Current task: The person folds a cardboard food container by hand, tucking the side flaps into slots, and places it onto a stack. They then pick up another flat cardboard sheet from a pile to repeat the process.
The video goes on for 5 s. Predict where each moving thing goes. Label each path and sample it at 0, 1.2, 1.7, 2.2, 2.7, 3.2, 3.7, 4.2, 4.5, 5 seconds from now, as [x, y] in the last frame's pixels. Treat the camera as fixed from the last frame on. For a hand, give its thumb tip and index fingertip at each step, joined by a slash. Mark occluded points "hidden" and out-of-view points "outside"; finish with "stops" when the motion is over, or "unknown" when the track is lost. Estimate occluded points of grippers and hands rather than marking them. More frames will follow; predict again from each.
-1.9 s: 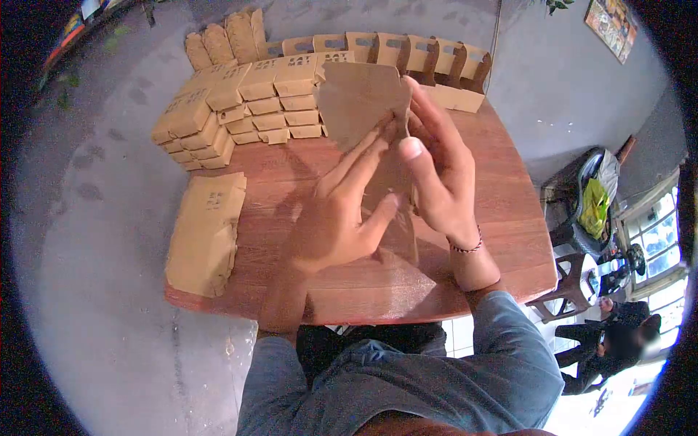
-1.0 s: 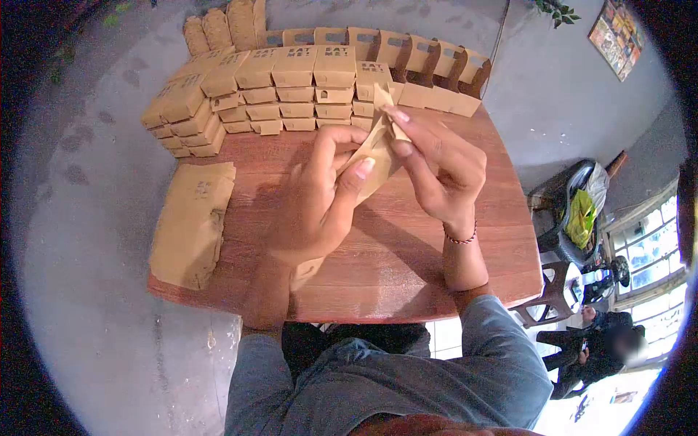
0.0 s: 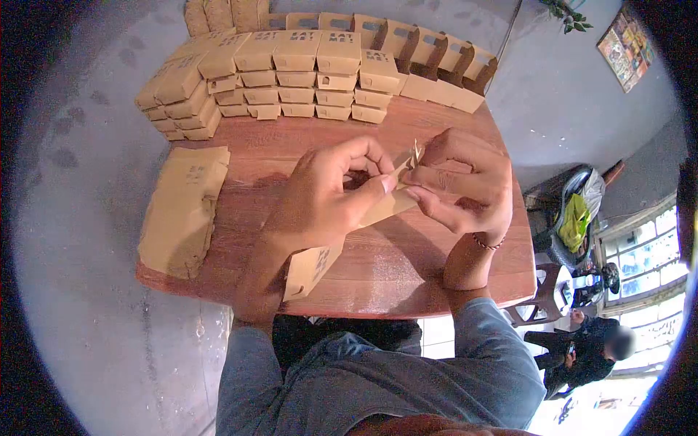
brown cardboard food container: [371, 205] [398, 126] [341, 90] [381, 115] [389, 160] [381, 175] [377, 185] [363, 184] [368, 180] [375, 178]
left hand: [392, 182]/[384, 177] [380, 153]/[383, 134] [377, 139]/[348, 105] [351, 118]/[344, 99] [337, 138]/[362, 122] [341, 166]/[359, 158] [336, 176]/[356, 172] [331, 180]/[346, 169] [340, 173]/[366, 157] [365, 158]/[355, 122]
right hand: [416, 195]/[413, 172] [400, 169]/[421, 159] [397, 177]/[424, 172] [381, 172]/[392, 168] [392, 147]/[382, 140] [379, 155]/[369, 154] [379, 157]/[365, 157] [366, 162]/[349, 152] [382, 149]/[371, 146] [387, 167]/[384, 154]

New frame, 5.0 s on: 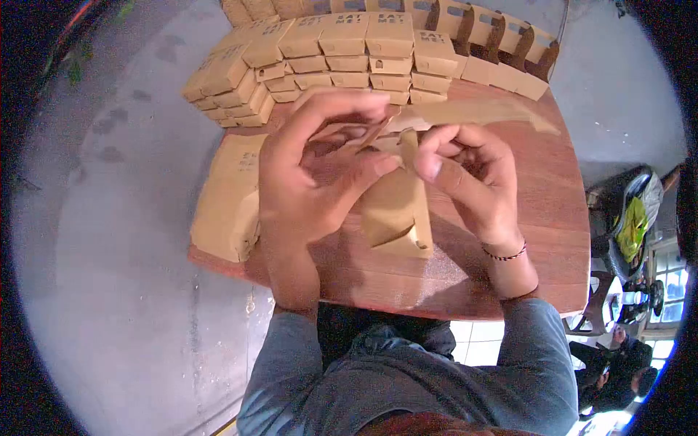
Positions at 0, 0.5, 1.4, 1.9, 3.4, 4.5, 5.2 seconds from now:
brown cardboard food container: [406, 174] [397, 154] [419, 143] [439, 136] [476, 104] [388, 78] [368, 77]
left hand: [393, 151]/[378, 108] [384, 143]/[378, 109] [393, 160]/[385, 128] [400, 147]/[397, 135] [392, 129]/[372, 125] [288, 109]/[257, 108] [239, 98]/[232, 103]
right hand: [421, 162]/[420, 145] [403, 166]/[406, 145] [421, 163]/[415, 144] [430, 153]/[425, 136] [431, 144]/[441, 119] [450, 191]/[481, 81] [454, 173]/[497, 112]

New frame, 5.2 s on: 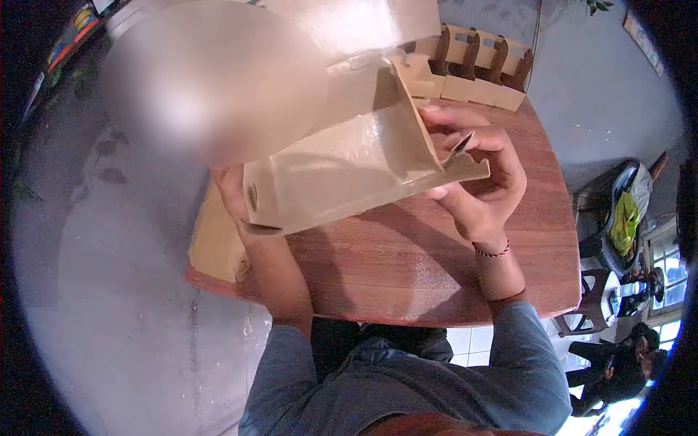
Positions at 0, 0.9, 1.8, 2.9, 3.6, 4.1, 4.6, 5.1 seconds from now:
brown cardboard food container: [344, 120] [396, 111] [382, 116] [370, 114] [368, 115] [347, 111] [354, 126] [372, 126]
left hand: [239, 138]/[233, 142] [272, 109]/[270, 102] [366, 149]/[370, 145] [372, 147]/[372, 139] [370, 146]/[374, 144] [349, 144]/[357, 131] [362, 167]/[362, 144] [379, 185]/[377, 148]
right hand: [415, 194]/[447, 141] [423, 195]/[446, 195] [378, 181]/[392, 181] [386, 177]/[398, 175] [389, 180]/[397, 174] [377, 181]/[369, 163] [377, 172]/[399, 115] [386, 156]/[419, 82]

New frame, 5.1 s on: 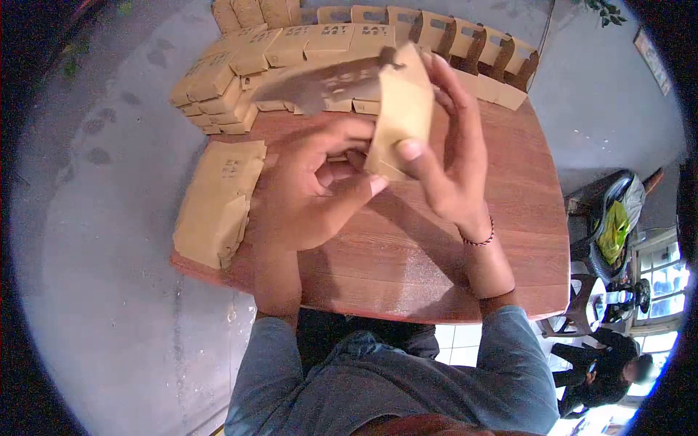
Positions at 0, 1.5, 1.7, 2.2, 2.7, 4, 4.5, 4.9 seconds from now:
brown cardboard food container: [382, 109] [379, 147] [376, 156] [343, 138] [340, 129] [343, 138] [348, 107] [346, 171]
left hand: [385, 176]/[386, 134] [379, 132]/[381, 128] [380, 139]/[379, 130] [381, 166]/[381, 140] [378, 159]/[375, 140] [365, 180]/[355, 141] [265, 139]/[269, 117] [336, 125]/[334, 121]
right hand: [395, 144]/[438, 66] [418, 145]/[416, 133] [413, 156]/[409, 145] [413, 169]/[414, 150] [407, 158]/[414, 122] [415, 172]/[420, 172] [415, 158]/[425, 153] [406, 192]/[414, 164]

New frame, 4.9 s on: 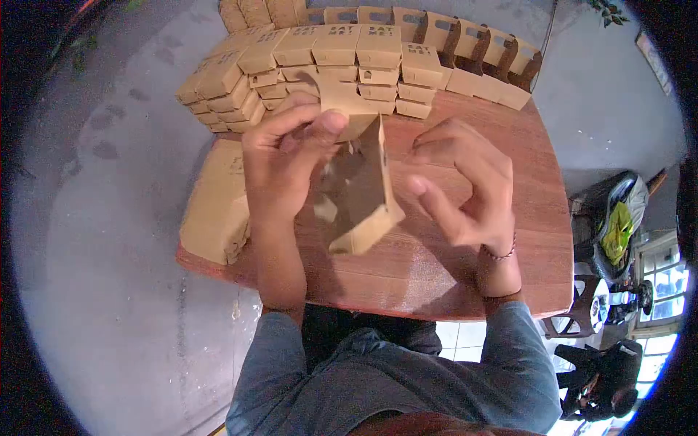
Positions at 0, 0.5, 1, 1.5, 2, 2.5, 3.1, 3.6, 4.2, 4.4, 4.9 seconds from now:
brown cardboard food container: [351, 163] [372, 127] [368, 153] [371, 155] [370, 156] [371, 156] [374, 150] [365, 146] [351, 151] [344, 152] [377, 161]
left hand: [342, 119]/[340, 116] [364, 138]/[369, 122] [386, 159]/[381, 138] [390, 158]/[383, 142] [388, 167]/[384, 144] [387, 173]/[381, 150] [373, 155]/[384, 138] [401, 165]/[412, 143] [402, 159]/[407, 136] [410, 157]/[407, 132] [291, 105]/[277, 81]
right hand: [409, 185]/[417, 157] [426, 153]/[431, 140] [419, 148]/[430, 147] [419, 157]/[426, 152] [416, 160]/[430, 152] [415, 168]/[429, 159] [414, 154]/[423, 149] [402, 154]/[421, 107] [403, 158]/[407, 112] [413, 148]/[414, 108] [492, 111]/[479, 79]

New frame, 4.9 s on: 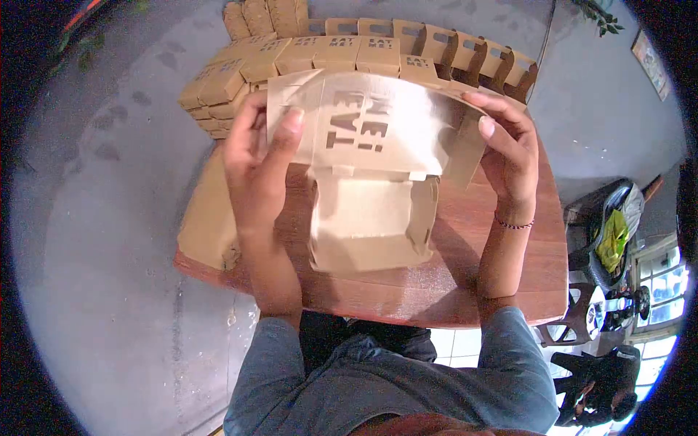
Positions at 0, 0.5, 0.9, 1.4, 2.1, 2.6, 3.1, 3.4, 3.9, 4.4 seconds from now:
brown cardboard food container: [373, 169] [376, 164] [357, 147] [398, 173] [402, 174] [398, 173] [415, 173] [415, 173] [428, 174] [415, 180]
left hand: [295, 116]/[282, 92] [299, 103]/[303, 101] [295, 100]/[298, 97] [369, 139]/[363, 121] [382, 154]/[372, 139] [385, 150]/[376, 140] [393, 158]/[381, 149] [391, 159]/[381, 146] [404, 149]/[377, 101] [398, 159]/[404, 130]
right hand: [481, 122]/[469, 93] [471, 122]/[483, 97] [473, 118]/[494, 99] [439, 140]/[420, 155] [415, 150]/[420, 149] [408, 154]/[410, 153] [418, 164]/[419, 158] [414, 157]/[420, 155] [406, 158]/[416, 150] [393, 169]/[405, 162]

